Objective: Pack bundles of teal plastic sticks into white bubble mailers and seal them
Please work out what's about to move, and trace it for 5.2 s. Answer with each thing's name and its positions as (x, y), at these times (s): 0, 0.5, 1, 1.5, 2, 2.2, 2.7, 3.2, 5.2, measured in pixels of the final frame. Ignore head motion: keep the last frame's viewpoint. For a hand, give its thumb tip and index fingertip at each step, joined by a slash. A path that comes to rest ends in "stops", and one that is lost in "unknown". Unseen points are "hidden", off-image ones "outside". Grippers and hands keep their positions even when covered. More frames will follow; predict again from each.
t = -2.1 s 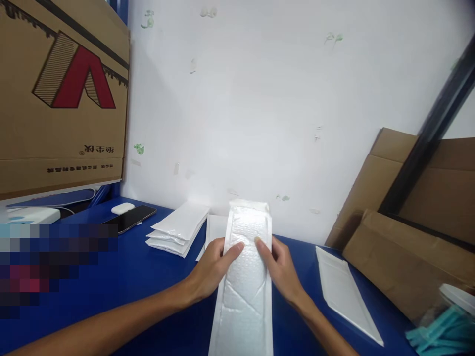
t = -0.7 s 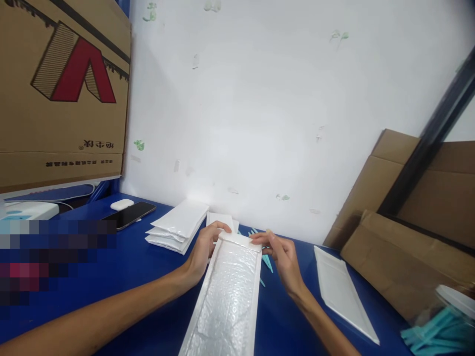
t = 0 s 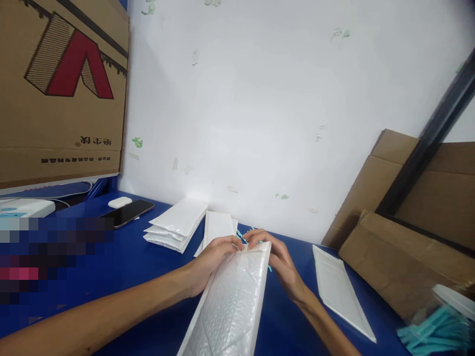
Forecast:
white bubble mailer: (227, 311) (277, 305) (236, 300) (227, 239) (220, 232) stops
white bubble mailer: (339, 290) (339, 290) (339, 290) (339, 290) (339, 290) (339, 290) (339, 290) (332, 288) (227, 273)
left hand: (244, 252)/(243, 252) (257, 274)/(264, 254) (262, 279)/(269, 286) (229, 237)/(231, 217) (232, 262)/(243, 250) (235, 269)/(243, 258) (230, 266)/(235, 258) (233, 264)/(234, 257) (211, 208)/(210, 212)
right hand: (261, 253)/(251, 253) (294, 244)/(282, 245) (266, 244)/(260, 246) (232, 206)/(231, 204) (239, 213)/(240, 219) (251, 220)/(251, 225) (302, 230)/(304, 239) (312, 243)/(321, 251) (283, 218)/(275, 216)

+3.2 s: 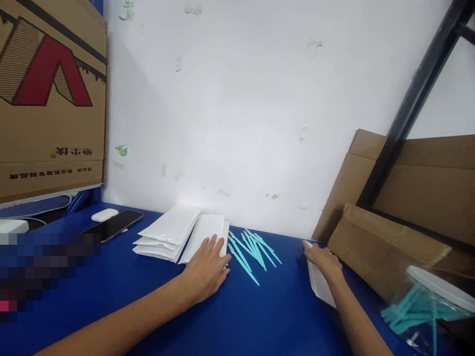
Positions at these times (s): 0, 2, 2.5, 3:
white bubble mailer: (321, 281) (220, 280) (228, 299) (223, 298)
bundle of teal plastic sticks: (253, 250) (253, 250) (260, 261) (264, 268)
left hand: (229, 268)/(229, 261) (202, 215)/(202, 218) (219, 239)/(221, 234) (218, 237)/(220, 234)
right hand: (303, 240)/(312, 246) (273, 218)/(266, 217) unknown

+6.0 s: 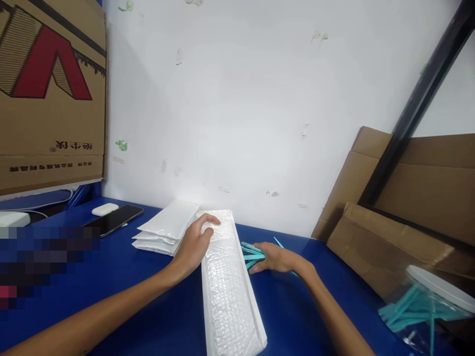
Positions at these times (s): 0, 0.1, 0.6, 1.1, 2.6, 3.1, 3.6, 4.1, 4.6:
white bubble mailer: (228, 283) (228, 283) (234, 270) (237, 257) (239, 292) stops
bundle of teal plastic sticks: hidden (254, 254) (253, 233) (273, 224) (245, 232) (232, 238) (232, 247) (238, 242) (245, 250)
left hand: (211, 228)/(219, 225) (210, 228)/(219, 225) (210, 231)/(219, 217) (220, 235)/(222, 216) (232, 248)/(231, 218) (223, 228)/(222, 205) (226, 236)/(238, 227) (233, 251)/(238, 217) (233, 254)/(240, 221)

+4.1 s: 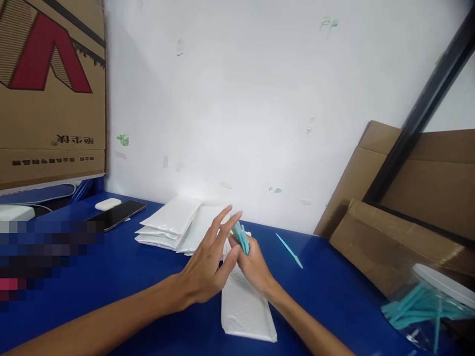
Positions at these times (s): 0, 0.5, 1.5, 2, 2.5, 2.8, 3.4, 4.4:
bundle of teal plastic sticks: (242, 238) (248, 246) (254, 248) (253, 244) (245, 244) (233, 236) (231, 235) (223, 232)
single teal plastic stick: (290, 250) (290, 250) (290, 250) (290, 250) (290, 250) (280, 246) (273, 242) (229, 239)
left hand: (236, 247)/(242, 213) (236, 250)/(244, 217) (243, 258)/(241, 216) (251, 258)/(255, 243) (247, 256)/(249, 242) (239, 242)/(235, 257) (235, 246)/(222, 259) (233, 233)/(222, 247)
right hand: (229, 239)/(231, 249) (236, 234)/(241, 248) (240, 232)/(246, 247) (252, 222)/(249, 236) (239, 229)/(234, 240) (254, 224)/(244, 223) (281, 243)/(277, 241) (236, 261)/(218, 258)

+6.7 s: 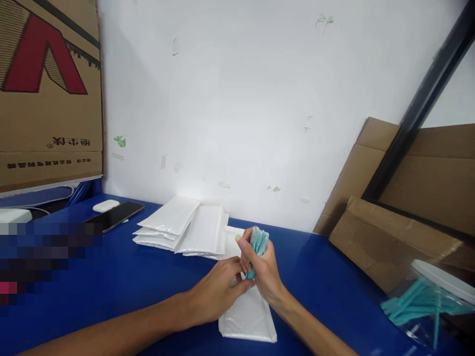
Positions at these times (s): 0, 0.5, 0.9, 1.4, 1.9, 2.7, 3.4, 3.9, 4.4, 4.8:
white bubble mailer: (244, 297) (244, 297) (244, 297) (244, 297) (244, 297) (244, 297) (244, 297) (244, 297) (244, 297) (248, 284)
bundle of teal plastic sticks: (256, 252) (255, 254) (253, 253) (254, 258) (254, 259) (256, 262) (256, 263) (256, 263) (256, 261) (270, 252)
left hand: (253, 281)/(254, 282) (251, 279)/(247, 280) (252, 278)/(260, 269) (253, 281)/(254, 284) (252, 283)/(248, 289) (252, 285)/(242, 291) (251, 285)/(240, 292) (251, 285)/(240, 293) (253, 286)/(254, 289) (253, 304)/(255, 281)
right hand: (240, 239)/(247, 246) (242, 240)/(249, 242) (234, 244)/(245, 249) (242, 238)/(249, 254) (241, 244)/(245, 253) (244, 255)/(239, 251) (242, 260)/(239, 254) (242, 259)/(239, 254) (243, 248)/(243, 251) (267, 221)/(274, 239)

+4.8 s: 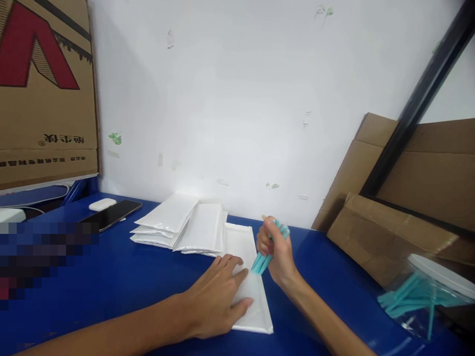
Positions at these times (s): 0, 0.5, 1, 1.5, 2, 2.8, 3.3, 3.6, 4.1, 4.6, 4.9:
white bubble mailer: (246, 281) (244, 285) (240, 282) (236, 287) (235, 285) (231, 291) (225, 277) (225, 278) (225, 279) (204, 297) (194, 302)
bundle of teal plastic sticks: (269, 249) (282, 237) (278, 242) (275, 243) (267, 241) (273, 245) (275, 235) (276, 235) (288, 231) (275, 237) (271, 240)
left hand: (252, 301)/(253, 278) (258, 317)/(259, 284) (252, 311)/(253, 278) (254, 317)/(246, 269) (249, 301)/(245, 264) (243, 309)/(247, 257) (238, 283)/(255, 248) (236, 279)/(255, 247) (238, 278)/(255, 247) (246, 283)/(235, 239) (243, 275)/(242, 254)
right hand: (266, 218)/(273, 235) (280, 209)/(287, 226) (272, 214)/(280, 231) (268, 214)/(277, 230) (254, 223)/(265, 235) (274, 256)/(278, 254) (277, 239)/(277, 242) (278, 237)/(275, 240) (272, 232)/(264, 234) (257, 246)/(230, 228) (249, 249)/(222, 235)

